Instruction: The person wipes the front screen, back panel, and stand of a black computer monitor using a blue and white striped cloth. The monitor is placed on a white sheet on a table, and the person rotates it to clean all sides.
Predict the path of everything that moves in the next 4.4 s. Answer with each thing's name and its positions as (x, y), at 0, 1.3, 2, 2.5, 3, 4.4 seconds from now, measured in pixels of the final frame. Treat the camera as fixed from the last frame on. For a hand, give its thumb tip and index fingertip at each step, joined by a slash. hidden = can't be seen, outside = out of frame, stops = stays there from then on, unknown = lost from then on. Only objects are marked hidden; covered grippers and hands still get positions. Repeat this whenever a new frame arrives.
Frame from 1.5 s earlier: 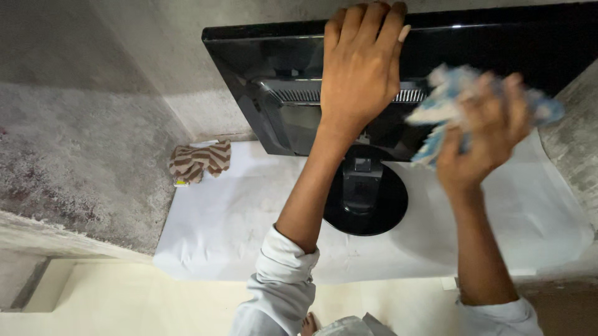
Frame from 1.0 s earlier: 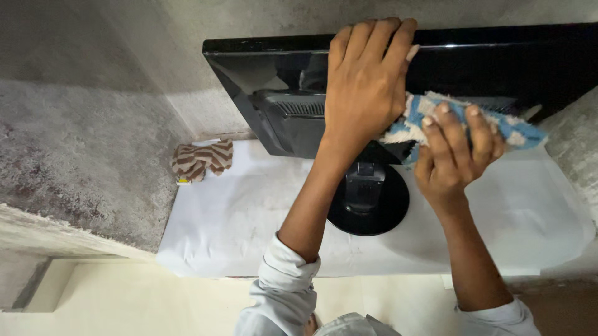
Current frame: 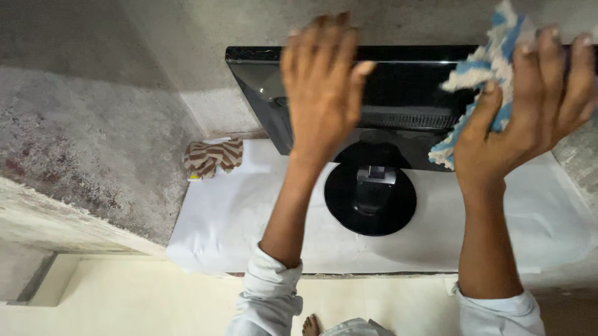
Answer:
black computer monitor: (402, 121) (395, 124) (388, 126) stops
blue and white striped cloth: (486, 84) (437, 81) (414, 83) (386, 80) (347, 96) (406, 88)
left hand: (363, 62)/(350, 27) (300, 58)/(297, 40) (302, 61)/(299, 44) (289, 85)/(280, 55) (226, 153)/(224, 145) (308, 97)/(300, 58)
right hand: (490, 85)/(514, 53) (439, 93)/(452, 51) (406, 86)/(431, 42) (386, 90)/(401, 49) (351, 111)/(342, 87) (412, 98)/(422, 62)

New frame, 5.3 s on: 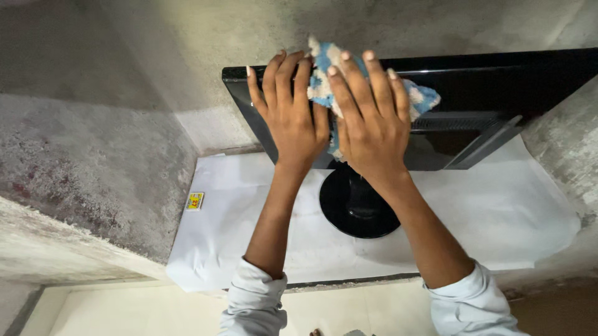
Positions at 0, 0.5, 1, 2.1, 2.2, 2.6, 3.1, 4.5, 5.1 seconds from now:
black computer monitor: (388, 123) (384, 119) (383, 123) (378, 128) (379, 130) (378, 133) (377, 133) (372, 130) (381, 127)
blue and white striped cloth: (336, 82) (482, 82) (353, 87) (296, 102) (285, 97) (323, 139) (317, 152) (350, 170) (429, 175)
left hand: (317, 92)/(308, 59) (318, 84)/(306, 58) (282, 84)/(277, 54) (233, 83)/(248, 58) (235, 83)/(248, 57) (237, 87)/(251, 64) (248, 89)/(256, 64) (244, 86)/(238, 60) (334, 97)/(325, 67)
right hand: (343, 111)/(335, 76) (487, 82)/(513, 39) (346, 105)/(356, 64) (301, 115)/(295, 80) (292, 109)/(283, 78) (293, 145)/(272, 128) (285, 160)/(274, 145) (336, 188)/(318, 176) (418, 189)/(407, 179)

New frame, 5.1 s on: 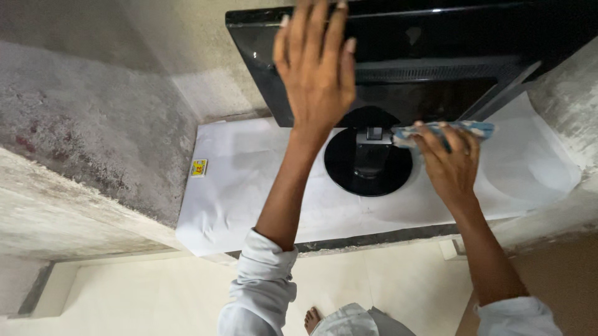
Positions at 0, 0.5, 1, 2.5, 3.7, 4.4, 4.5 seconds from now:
black computer monitor: (392, 79) (409, 76) (398, 57) (401, 54) (399, 51) (393, 52) (393, 51)
blue and white striped cloth: (439, 133) (505, 78) (467, 103) (498, 47) (461, 87) (465, 97) (473, 89)
left hand: (347, 40)/(338, 3) (435, 35)/outside (423, 12)/outside (417, 15)/outside (398, 11)/outside (396, 16)/outside (396, 16)/outside
right hand: (427, 148)/(417, 137) (527, 63)/(535, 42) (483, 87)/(497, 75) outside (464, 87)/(491, 57) (483, 93)/(491, 62) (509, 80)/(506, 51)

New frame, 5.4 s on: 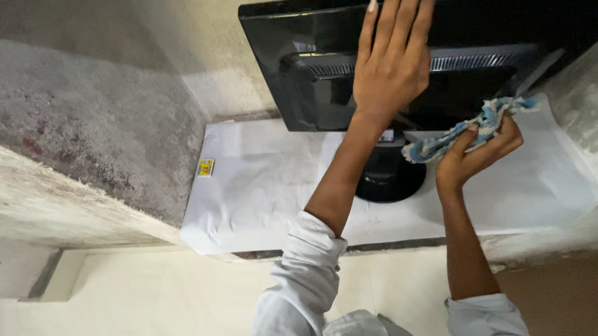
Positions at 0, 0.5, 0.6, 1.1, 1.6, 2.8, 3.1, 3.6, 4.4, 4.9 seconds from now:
black computer monitor: (404, 73) (402, 80) (403, 82) (400, 89) stops
blue and white striped cloth: (467, 129) (421, 152) (416, 158) (407, 151) (381, 151) (375, 163) (373, 168) (370, 173) (369, 180) (390, 184)
left hand: (417, 33)/outside (431, 52)/(441, 19) (432, 55)/(444, 24) (420, 76)/(435, 45) (343, 164)/(344, 150) (352, 170)/(355, 163) (352, 169)/(354, 163) stops
right hand: (475, 125)/(501, 115) (423, 148)/(459, 133) (417, 159)/(441, 141) (373, 165)/(369, 157) (365, 168)/(360, 157) (383, 171)/(385, 151) (382, 180)/(377, 161) (382, 184)/(375, 166) (382, 193)/(374, 174) (403, 161)/(403, 153)

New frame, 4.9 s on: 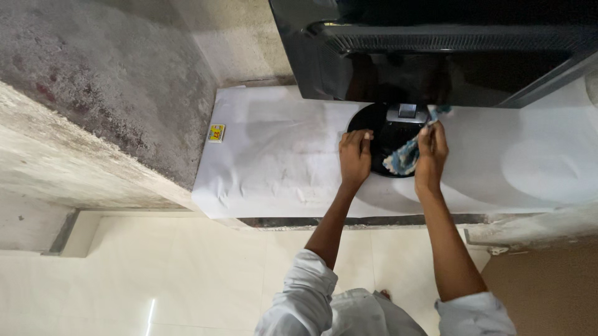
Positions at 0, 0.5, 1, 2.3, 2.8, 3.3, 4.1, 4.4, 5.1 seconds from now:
black computer monitor: (422, 47) (424, 44) (426, 41) (431, 42) stops
blue and white striped cloth: (407, 154) (410, 153) (412, 151) (373, 131) (386, 142) (388, 134) (388, 149) (371, 120) (369, 120)
left hand: (366, 134)/(371, 133) (369, 133)/(372, 133) (371, 134)/(373, 134) (359, 127)/(361, 119) (376, 137)/(375, 124) (375, 119)/(381, 121) (377, 149)/(372, 134) (369, 123)/(372, 108) (370, 129)/(373, 109)
right hand: (423, 129)/(422, 122) (434, 138)/(427, 126) (446, 136)/(427, 128) (433, 114)/(418, 128) (432, 113)/(418, 133) (435, 115)/(421, 127) stops

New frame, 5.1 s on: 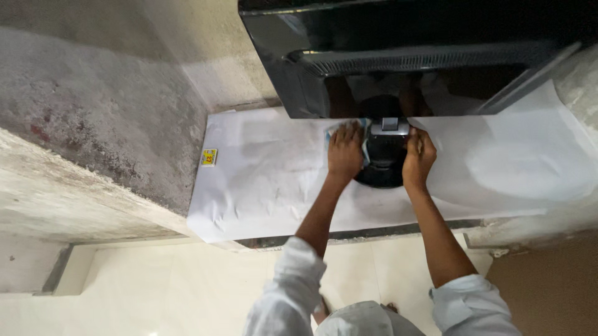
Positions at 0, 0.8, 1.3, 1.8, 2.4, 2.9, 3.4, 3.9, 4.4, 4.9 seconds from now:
blue and white striped cloth: (355, 135) (382, 167) (389, 164) (376, 152) (365, 142) (402, 171) (342, 156) (340, 147) (359, 192) (395, 164)
left hand: (356, 144)/(358, 125) (373, 172)/(366, 171) (359, 165)/(363, 159) (350, 157)/(346, 138) (350, 157)/(346, 139) (346, 145)/(343, 135) (332, 137)/(332, 132) (335, 138)/(328, 130) (351, 153)/(340, 136) (351, 154)/(341, 139)
right hand: (413, 132)/(404, 134) (412, 149)/(421, 142) (403, 171)/(406, 156) (405, 144)/(404, 136) (393, 141)/(390, 130) (399, 186)/(406, 168) (343, 176)/(339, 149) (346, 167)/(342, 139) (380, 191)/(363, 173) (412, 152)/(407, 137)

